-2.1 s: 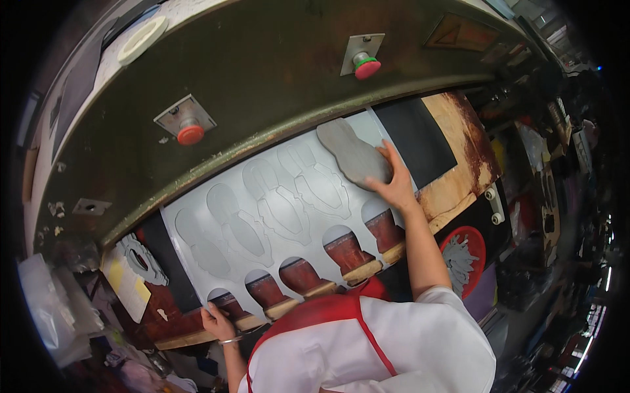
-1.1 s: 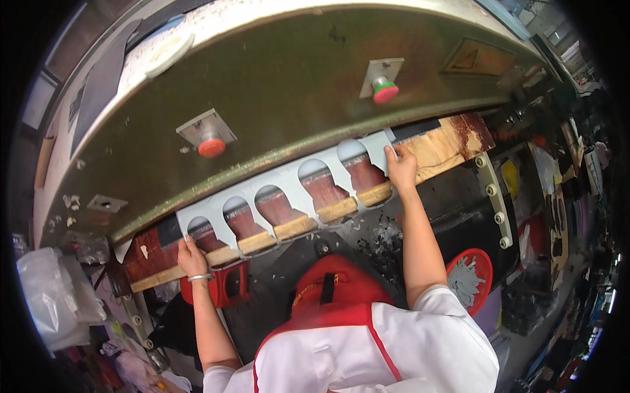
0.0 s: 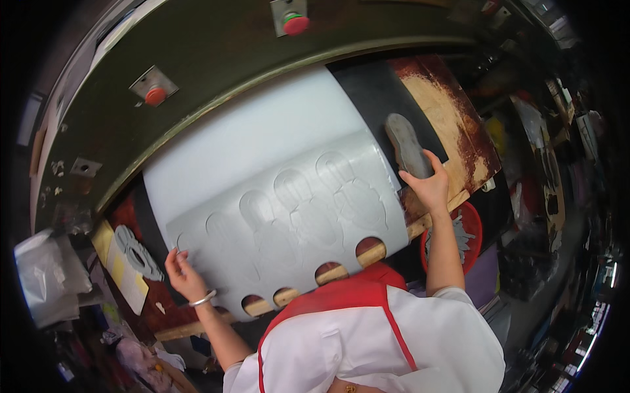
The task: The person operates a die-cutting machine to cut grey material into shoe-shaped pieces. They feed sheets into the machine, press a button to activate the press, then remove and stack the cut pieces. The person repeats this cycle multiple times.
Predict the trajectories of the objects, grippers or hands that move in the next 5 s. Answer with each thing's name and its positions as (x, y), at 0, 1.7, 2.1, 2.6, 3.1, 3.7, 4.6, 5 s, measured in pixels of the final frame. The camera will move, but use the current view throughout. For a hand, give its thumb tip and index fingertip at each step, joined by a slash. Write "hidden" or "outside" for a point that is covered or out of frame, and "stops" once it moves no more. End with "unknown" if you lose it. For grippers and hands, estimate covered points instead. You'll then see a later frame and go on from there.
shoe-shaped cutting die: (408, 146) (425, 167) stops
bunch of grey shoe-shaped cut pieces: hidden (308, 232) (300, 216) (263, 245) (263, 235) (234, 268) (194, 277) (209, 269)
left hand: (182, 257)/(179, 249) (325, 259)/(340, 243) (291, 217)/(291, 200) (260, 257)/(281, 248) (260, 243)/(264, 232) (258, 297)/(260, 279) (202, 287)/(206, 280) (219, 285)/(213, 272)
right hand: (402, 177)/(422, 151) (353, 208)/(359, 242) (357, 226)/(361, 242) (312, 241)/(320, 265) (319, 237)/(328, 265) (279, 280)/(283, 281) (258, 299)/(260, 298) (246, 288)/(251, 292)

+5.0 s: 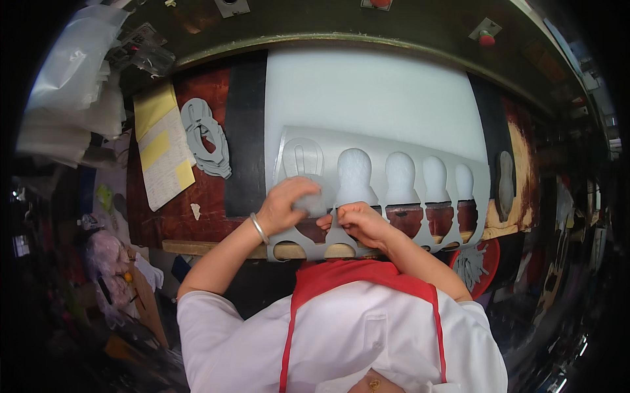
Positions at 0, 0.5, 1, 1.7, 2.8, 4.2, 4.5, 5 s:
grey sheet with cut-out holes: (379, 195) (377, 187) (377, 187) (377, 187) (377, 187) (366, 197) (379, 184) (444, 295)
bunch of grey shoe-shaped cut pieces: (307, 182) (396, 119) (442, 201) (487, 195) (326, 219) (211, 120) hidden hidden
bunch of grey offcuts: hidden hidden (389, 178) (474, 217) hidden hidden (467, 262) (467, 262)
left hand: (306, 205)/(312, 186) (378, 96)/(359, 78) (443, 181)/(438, 174) (466, 178)/(470, 202) (316, 234)/(317, 217) (272, 211)/(267, 192) (290, 168)/(284, 151) (482, 266)/(485, 244)
right hand: (339, 220)/(342, 227) (435, 150)/(436, 136) (462, 174)/(461, 181) (512, 241)/(503, 227) (363, 233)/(354, 220) (476, 178)/(482, 174) (471, 209)/(474, 208) (418, 373)/(410, 372)

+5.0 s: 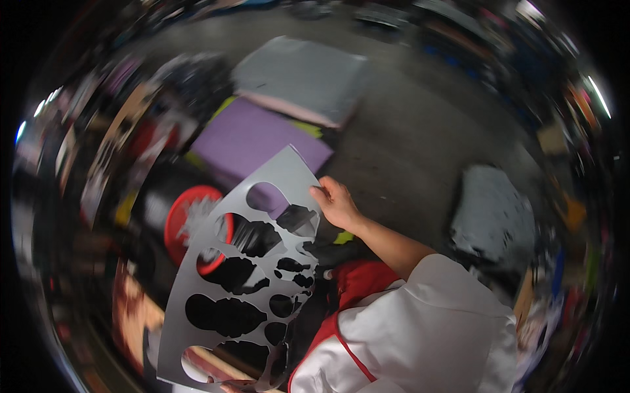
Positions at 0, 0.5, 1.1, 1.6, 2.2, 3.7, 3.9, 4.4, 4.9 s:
grey sheet with cut-out holes: (246, 280) (381, 169) (473, 170) (520, 209) (497, 206) stops
plain grey sheet: (300, 76) (300, 76) (300, 76) (300, 76) (300, 76) (297, 82) (292, 75) (300, 57) (349, 77)
left hand: (224, 385)/(214, 382) (329, 139)/(319, 132) (483, 102)/(486, 100) (544, 164)/(546, 158) (427, 146)/(422, 152) (293, 117)/(296, 121) (277, 94)/(278, 99) (308, 47)/(303, 52) (322, 47)/(312, 52)
right hand: (309, 196)/(317, 198) (464, 187)/(463, 191) (506, 231)/(505, 230) (540, 253)/(539, 264) (486, 210)/(485, 212) (433, 135)/(433, 138) (436, 147)/(435, 151) (457, 170)/(454, 172) (458, 136)/(456, 138)

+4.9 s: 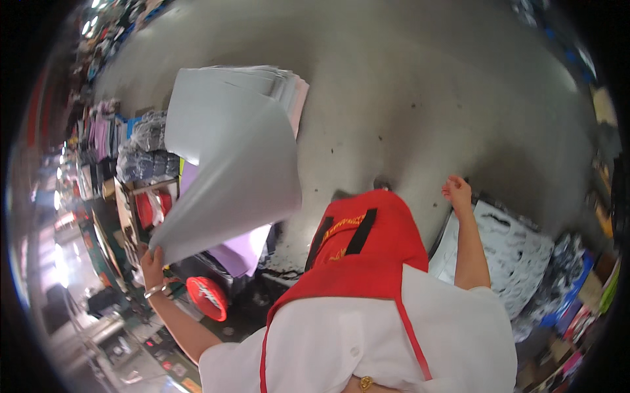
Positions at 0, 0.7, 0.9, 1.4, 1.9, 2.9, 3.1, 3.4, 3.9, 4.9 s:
shoe-shaped cutting die: hidden (212, 361) (212, 361) (212, 361) (212, 361) (212, 361) (212, 361) (212, 361) (212, 361) (259, 392)
plain grey sheet: (231, 162) outside outside outside outside (237, 389) (237, 391) outside (260, 388) outside
left hand: (158, 247)/(159, 250) outside outside outside outside outside outside outside outside outside
right hand: (446, 181)/(445, 179) (283, 367)/(277, 360) (289, 375)/(288, 367) (265, 363)/(267, 361) (235, 371)/(237, 368) (229, 361)/(225, 358) (228, 361)/(226, 356) (229, 371)/(225, 368) (220, 359)/(218, 357) (257, 391)/(252, 391)

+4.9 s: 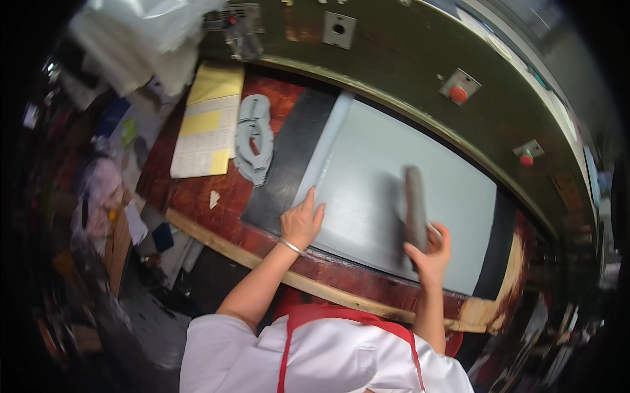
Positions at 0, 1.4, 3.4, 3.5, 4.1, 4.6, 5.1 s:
shoe-shaped cutting die: (415, 216) hidden (392, 187) (393, 198) (391, 195) (369, 221) (403, 256)
plain grey sheet: (399, 196) (408, 147) (409, 215) (406, 218) (414, 223) (409, 276) (409, 276)
wooden sliding press table: (374, 211) (368, 196) (359, 236) (361, 234) (366, 221) (356, 247) (349, 263)
left hand: (323, 206)/(313, 187) (351, 138)/(350, 136) (310, 213)/(308, 201) (317, 213)/(316, 207) (314, 205)/(312, 204) (287, 273)/(287, 271) (283, 291)/(285, 287)
right hand: (407, 248)/(432, 225) (518, 158)/(537, 180) (535, 210)/(552, 231) (529, 231)/(546, 254) (414, 274)/(414, 272) (355, 254)/(399, 238) (385, 288)/(434, 279)

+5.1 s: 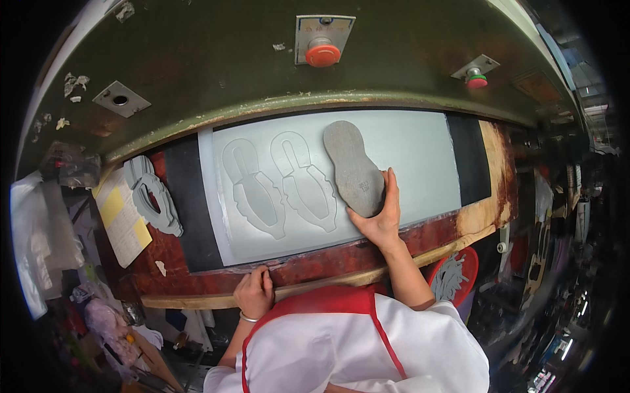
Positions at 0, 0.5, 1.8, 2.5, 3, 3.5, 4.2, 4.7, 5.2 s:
shoe-shaped cutting die: (353, 169) (342, 126) (339, 159) (383, 141) hidden hidden (388, 157) (416, 144) hidden
plain grey sheet: (340, 182) (330, 121) (345, 171) (343, 158) (318, 130) (331, 124) (344, 176) (338, 166) (310, 125)
wooden sliding press table: (325, 211) (328, 171) (334, 197) (337, 188) (329, 157) (338, 151) (336, 200) (340, 192) (332, 154)
left hand: (265, 273)/(264, 269) (236, 195)/(236, 193) (254, 264)/(254, 264) (248, 242)/(248, 240) (223, 168)/(223, 168) (227, 173)/(226, 176) (254, 274)/(255, 272) (251, 259)/(251, 258) (224, 171)/(224, 172)
right hand: (352, 207)/(391, 168) (456, 65)/(490, 75) (344, 193)/(382, 160) (379, 161)/(424, 134) (437, 71)/(481, 80) (386, 166)/(385, 164) (396, 188)/(425, 162) (421, 167)/(451, 150) (426, 62)/(477, 70)

